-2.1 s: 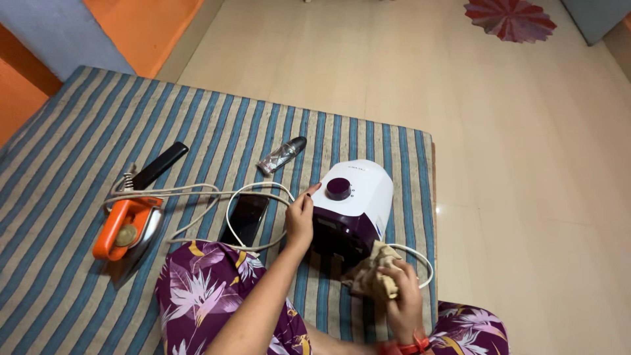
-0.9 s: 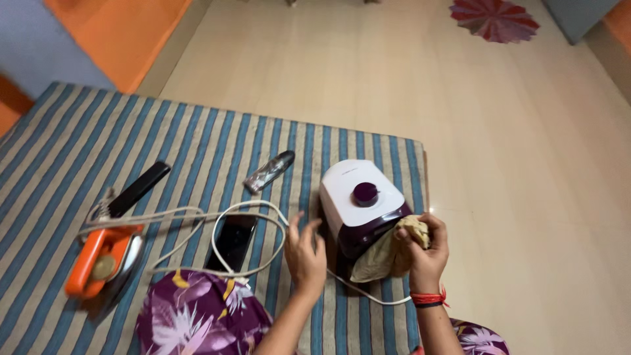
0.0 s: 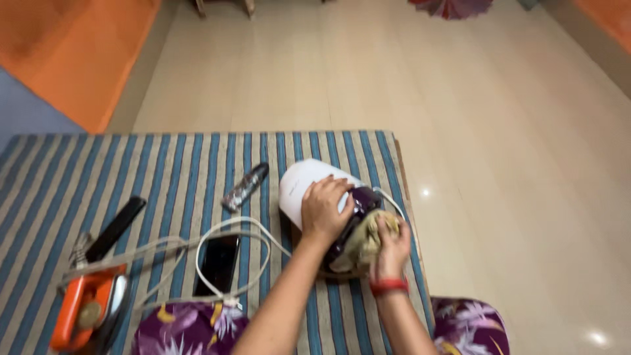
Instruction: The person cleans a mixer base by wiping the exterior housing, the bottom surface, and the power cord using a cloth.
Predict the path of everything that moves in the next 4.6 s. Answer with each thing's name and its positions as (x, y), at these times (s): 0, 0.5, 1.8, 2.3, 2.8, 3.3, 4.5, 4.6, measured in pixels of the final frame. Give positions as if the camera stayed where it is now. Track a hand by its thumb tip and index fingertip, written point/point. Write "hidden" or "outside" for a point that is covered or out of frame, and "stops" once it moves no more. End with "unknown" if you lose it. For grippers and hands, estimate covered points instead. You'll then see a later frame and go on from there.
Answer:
white and purple mixer base: (328, 207) (323, 202) (320, 201) (329, 190) (326, 188) (316, 193) (308, 228) (307, 226)
beige cloth: (367, 237) (367, 224) (354, 235) (328, 267) (326, 244) (344, 254) (370, 253) (367, 248)
left hand: (350, 198)/(350, 187) (348, 196)/(347, 183) (360, 180)/(345, 167) (349, 172)/(344, 166) (337, 172)/(336, 168) (320, 182)/(310, 164) (263, 222)/(251, 216) (261, 222)/(250, 218)
right hand: (378, 223)/(388, 219) (376, 206)/(382, 210) (358, 224)/(364, 225) (337, 255)/(337, 258) (319, 247)/(329, 238) (375, 223)/(375, 225) (385, 207)/(376, 210) (385, 201)/(379, 203)

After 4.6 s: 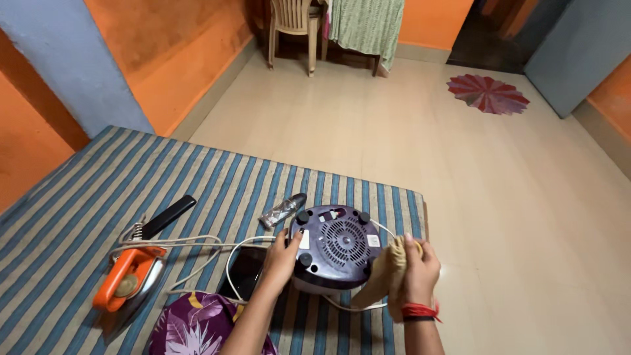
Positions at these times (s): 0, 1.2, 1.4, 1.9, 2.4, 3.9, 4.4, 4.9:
white and purple mixer base: (335, 248) (325, 243) (323, 241) (324, 241) (319, 239) (324, 246) (327, 245) (326, 240)
beige cloth: (387, 276) (366, 270) (404, 285) (365, 253) (399, 260) (385, 218) (306, 232) (301, 225)
left hand: (298, 234)/(288, 230) (329, 217)/(308, 200) (327, 216)/(306, 197) (329, 218)/(307, 199) (326, 221)/(302, 203) (327, 225)/(308, 206) (282, 232)/(279, 221) (285, 227)/(284, 212)
right hand: (411, 236)/(405, 239) (363, 264)/(371, 237) (398, 267)/(417, 260) (356, 244)/(368, 248) (358, 228)/(366, 230) (395, 174)/(391, 179) (293, 237)/(300, 203) (302, 214)/(295, 197)

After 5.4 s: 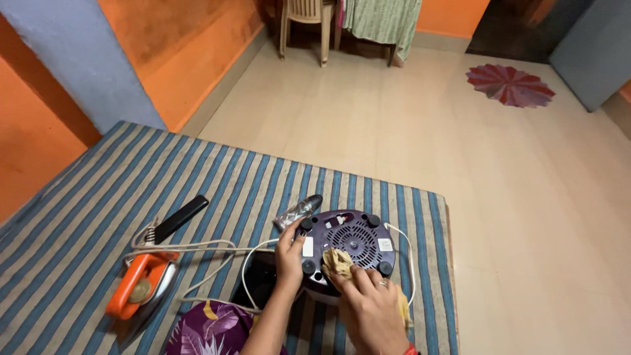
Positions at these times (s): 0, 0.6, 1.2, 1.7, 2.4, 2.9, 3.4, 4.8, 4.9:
white and purple mixer base: (345, 253) (346, 251) (359, 258) (357, 259) (353, 256) (353, 255) (354, 259) (348, 270) (346, 267)
beige cloth: (350, 271) (341, 276) (338, 261) (330, 255) (355, 278) (336, 273) (382, 274) (362, 237) (361, 232)
left hand: (304, 236)/(303, 219) (284, 234)/(302, 221) (301, 232)/(319, 223) (310, 236)/(317, 224) (311, 230)/(313, 222) (308, 237)/(309, 228) (318, 246)/(311, 228) (310, 258)/(308, 241) (307, 255)/(307, 239)
right hand: (343, 296)/(335, 270) (328, 265)/(310, 253) (336, 276)/(318, 262) (334, 268)/(317, 262) (355, 296)/(353, 289) (329, 299)/(325, 287) (386, 301)/(379, 280) (365, 237)/(357, 227) (362, 238)/(355, 225)

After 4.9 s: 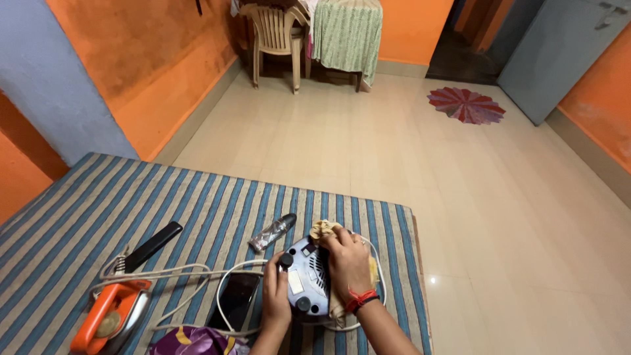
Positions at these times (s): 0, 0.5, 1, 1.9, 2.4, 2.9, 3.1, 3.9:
white and purple mixer base: (321, 279) (330, 270) (327, 276) (336, 272) (338, 273) (338, 281) (338, 281) (331, 283)
beige cloth: (331, 243) (317, 277) (328, 299) (356, 251) (366, 249) (375, 262) (378, 270) (354, 294)
left hand: (283, 271)/(282, 255) (282, 269)/(280, 252) (280, 269)/(279, 252) (321, 261)/(294, 241) (322, 263)/(295, 241) (318, 270)/(297, 244) (319, 271)/(301, 241) (312, 274)/(294, 243)
right hand: (333, 249)/(326, 237) (322, 303)/(314, 285) (327, 325)/(326, 311) (373, 263)/(362, 252) (378, 261)/(372, 245) (386, 278)/(386, 259) (386, 288)/(389, 267) (355, 304)/(358, 280)

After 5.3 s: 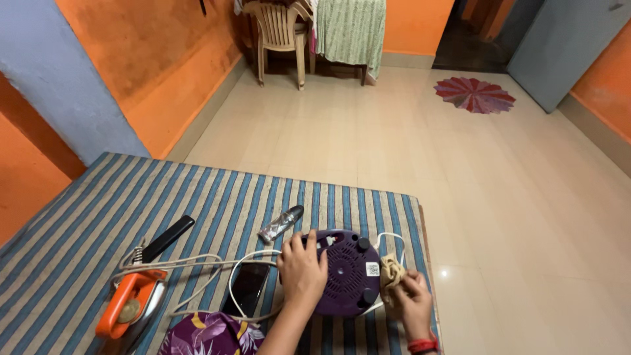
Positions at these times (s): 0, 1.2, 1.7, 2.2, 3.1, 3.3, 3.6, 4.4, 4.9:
white and purple mixer base: (333, 272) (346, 275) (345, 269) (336, 262) (338, 258) (340, 262) (340, 261) (340, 272) (340, 266)
beige cloth: (391, 278) (369, 268) (408, 282) (353, 259) (351, 283) (320, 294) (380, 286) (353, 294) (372, 267)
left hand: (324, 252)/(310, 230) (340, 257)/(322, 234) (337, 249)/(325, 225) (327, 244)/(313, 221) (309, 252)/(300, 229) (305, 253)/(302, 233) (305, 257)/(300, 238) (293, 266)/(298, 250) (325, 284)/(301, 251)
right hand: (396, 286)/(395, 277) (377, 271)/(375, 258) (417, 286)/(417, 275) (357, 268)/(355, 252) (355, 290)/(353, 270) (322, 313)/(321, 289) (384, 298)/(383, 282) (315, 305)/(307, 296) (316, 265)/(308, 255)

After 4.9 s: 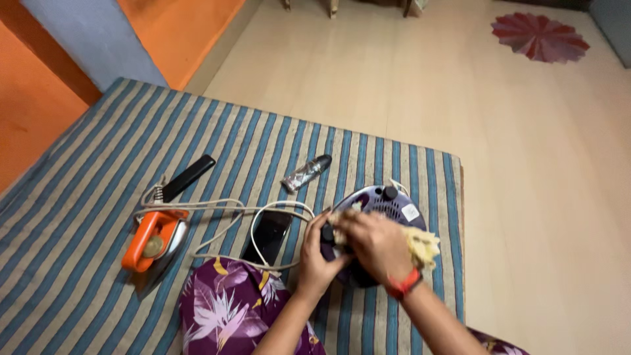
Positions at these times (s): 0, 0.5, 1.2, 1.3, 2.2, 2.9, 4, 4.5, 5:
white and purple mixer base: (371, 235) (367, 228) (366, 239) (368, 241) (364, 223) (361, 224) (364, 216) (362, 247) (361, 257)
beige cloth: (409, 242) (397, 230) (384, 263) (383, 277) (374, 276) (376, 262) (365, 171) (409, 233) (408, 263)
left hand: (352, 251)/(328, 214) (323, 230)/(321, 203) (320, 239)/(318, 214) (321, 239)/(319, 214) (324, 225)/(316, 202) (340, 197)/(320, 193) (349, 202)/(331, 181) (357, 212)/(345, 196) (366, 217)/(348, 214)
right hand: (346, 232)/(337, 220) (349, 222)/(343, 212) (392, 274)/(390, 253) (392, 289)/(387, 269) (372, 288)/(373, 284) (373, 275)/(389, 260) (367, 168)/(366, 170) (412, 225)/(410, 224) (413, 263)/(413, 250)

